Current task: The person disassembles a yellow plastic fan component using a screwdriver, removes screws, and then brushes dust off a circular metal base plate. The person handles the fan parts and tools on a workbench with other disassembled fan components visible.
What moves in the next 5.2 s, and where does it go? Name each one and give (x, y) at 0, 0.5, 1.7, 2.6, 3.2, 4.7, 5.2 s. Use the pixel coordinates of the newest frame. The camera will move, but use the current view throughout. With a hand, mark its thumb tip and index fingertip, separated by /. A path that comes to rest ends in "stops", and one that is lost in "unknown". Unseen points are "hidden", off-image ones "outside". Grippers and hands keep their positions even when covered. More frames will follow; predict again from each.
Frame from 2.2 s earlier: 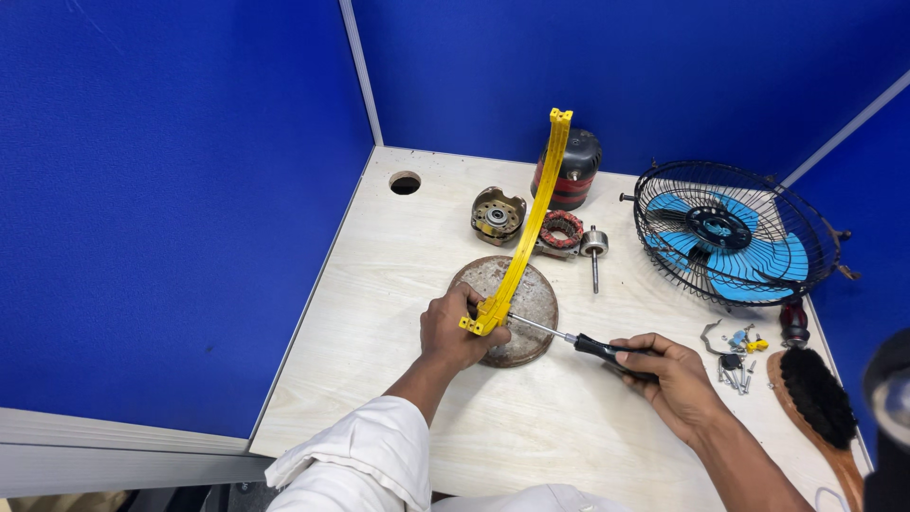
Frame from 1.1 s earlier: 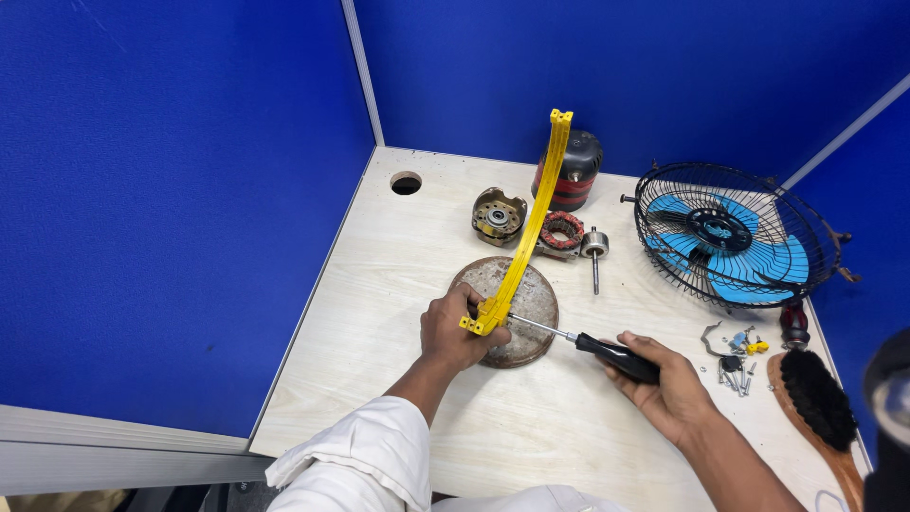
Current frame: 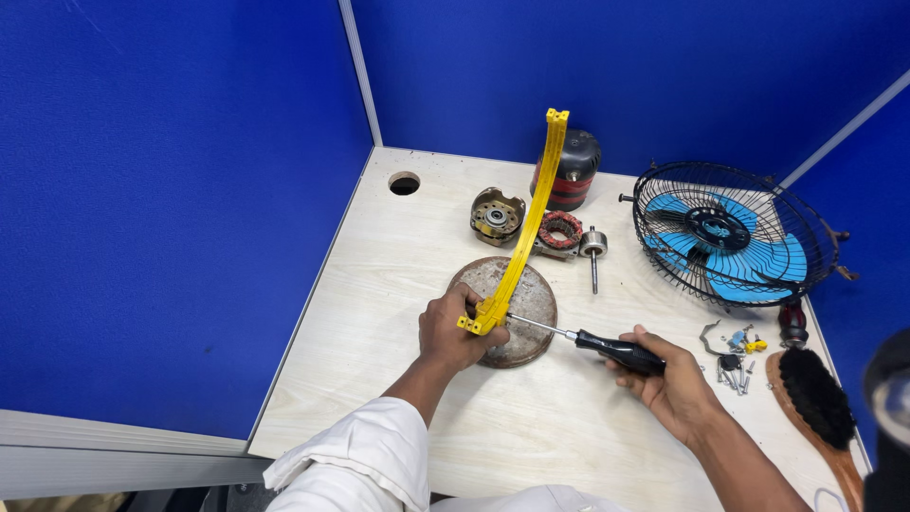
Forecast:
right hand: (634, 348)/(622, 346) (639, 337)/(619, 343) (631, 330)/(617, 342) (634, 337)/(614, 340) (644, 336)/(616, 345) (636, 342)/(616, 346) (635, 342)/(615, 343)

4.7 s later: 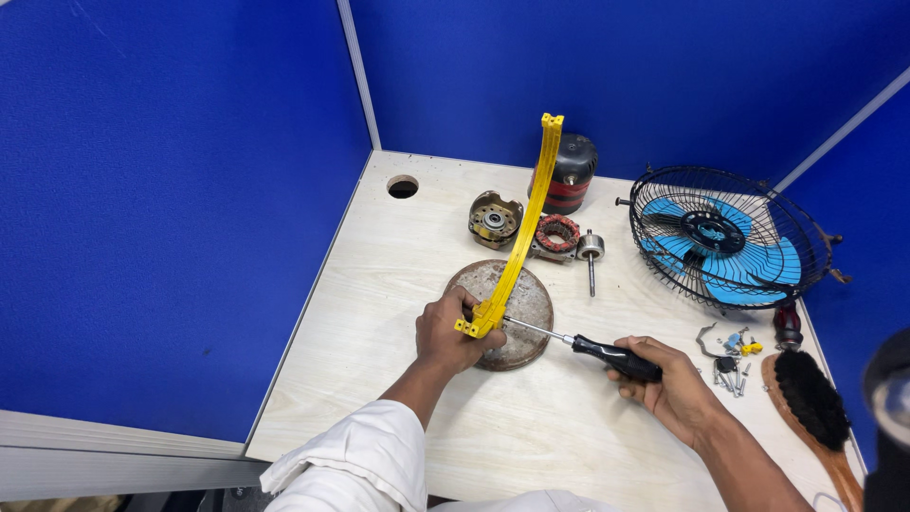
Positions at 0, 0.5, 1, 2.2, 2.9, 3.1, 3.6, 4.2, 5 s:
right hand: (632, 346)/(613, 349) (631, 345)/(612, 346) (638, 342)/(615, 345) (623, 357)/(621, 346) (623, 360)/(620, 340) (630, 342)/(615, 344) (635, 340)/(615, 343) (622, 341)/(611, 339) (628, 368)/(629, 337)

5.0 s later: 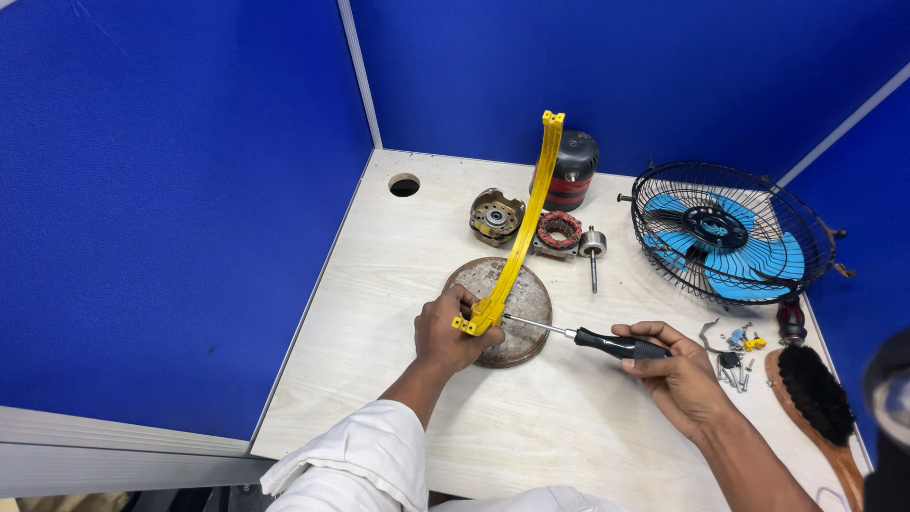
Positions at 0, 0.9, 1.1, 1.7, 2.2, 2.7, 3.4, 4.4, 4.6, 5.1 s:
right hand: (631, 365)/(631, 334) (626, 346)/(620, 340) (635, 362)/(635, 337) (632, 347)/(618, 341) (623, 339)/(608, 348) (632, 342)/(613, 348) (638, 359)/(633, 337) (630, 361)/(627, 347) (627, 349)/(614, 349) (627, 352)/(616, 352)

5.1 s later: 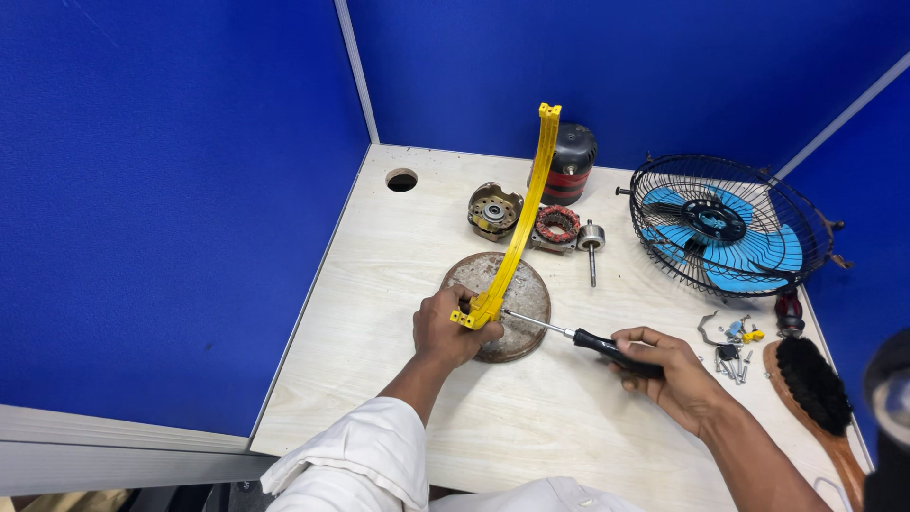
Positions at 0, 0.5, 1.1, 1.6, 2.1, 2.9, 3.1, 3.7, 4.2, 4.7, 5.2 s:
black-handled screwdriver: (584, 338) (583, 342) (584, 339) (582, 340) (585, 335) (587, 331) (585, 333) (589, 336) (608, 316) (593, 312) (592, 314)
left hand: (500, 333)/(475, 305) (500, 332)/(474, 306) (498, 332)/(472, 304) (500, 332)/(473, 305) (499, 332)/(474, 305) (500, 331)/(473, 304) (501, 331)/(471, 305) (506, 315)/(479, 316) (502, 319)/(479, 317) stops
right hand: (625, 346)/(613, 345) (623, 342)/(608, 351) (626, 329)/(603, 344) (626, 339)/(605, 353) (631, 319)/(609, 337) (627, 349)/(623, 329) (640, 323)/(611, 342) (628, 360)/(626, 342) (631, 345)/(638, 332) (606, 346)/(621, 329) (516, 318)/(523, 306)

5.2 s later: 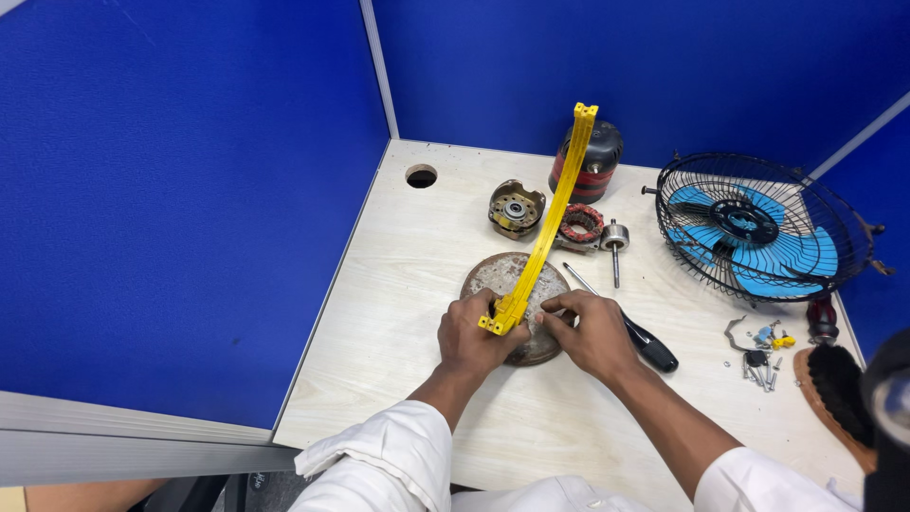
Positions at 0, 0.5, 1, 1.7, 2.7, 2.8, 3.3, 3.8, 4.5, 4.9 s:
small metal screw: (535, 319) (527, 319) (528, 321) (527, 321) (531, 323) (533, 324) (553, 317) (643, 307) (749, 366) (745, 365)
right hand: (541, 320)/(547, 308) (531, 323)/(534, 312) (536, 324)/(535, 319) (535, 321)/(533, 316) (538, 327)/(536, 323) (543, 327)/(538, 324) (567, 326)/(557, 319) (644, 324)/(644, 322) (740, 382)/(752, 386) (739, 379)/(750, 386)

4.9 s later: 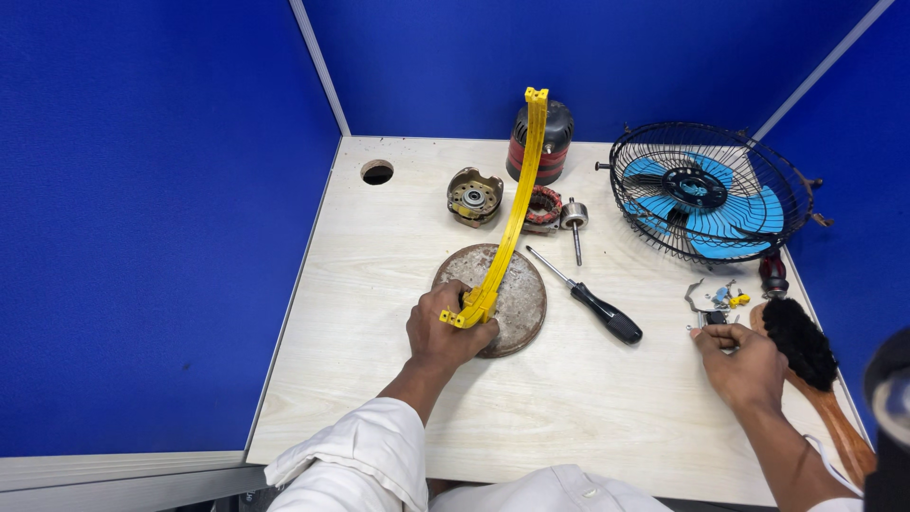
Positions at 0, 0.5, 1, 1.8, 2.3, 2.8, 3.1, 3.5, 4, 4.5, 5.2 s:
black-handled screwdriver: (582, 293) (582, 293) (584, 295) (582, 286) (564, 297) (540, 301) (540, 302) (537, 300) (538, 294) stops
curved yellow plastic fan bracket: (500, 256) (500, 255) (494, 265) (421, 276) stops
round metal base plate: (489, 300) (488, 300) (502, 298) (465, 260) (453, 261) stops
left hand: (491, 325)/(468, 304) (491, 322)/(468, 307) (494, 311)/(472, 300) (435, 278)/(444, 277) (425, 280)/(437, 280) (425, 283)/(436, 282) stops
right hand: (693, 337)/(705, 342) (672, 327)/(683, 324) (599, 328)/(619, 297) (604, 317)/(609, 301) (612, 315)/(597, 302) (578, 310)/(571, 304) (577, 311)/(570, 304) (572, 320)/(568, 297) (575, 301)/(570, 293) stops

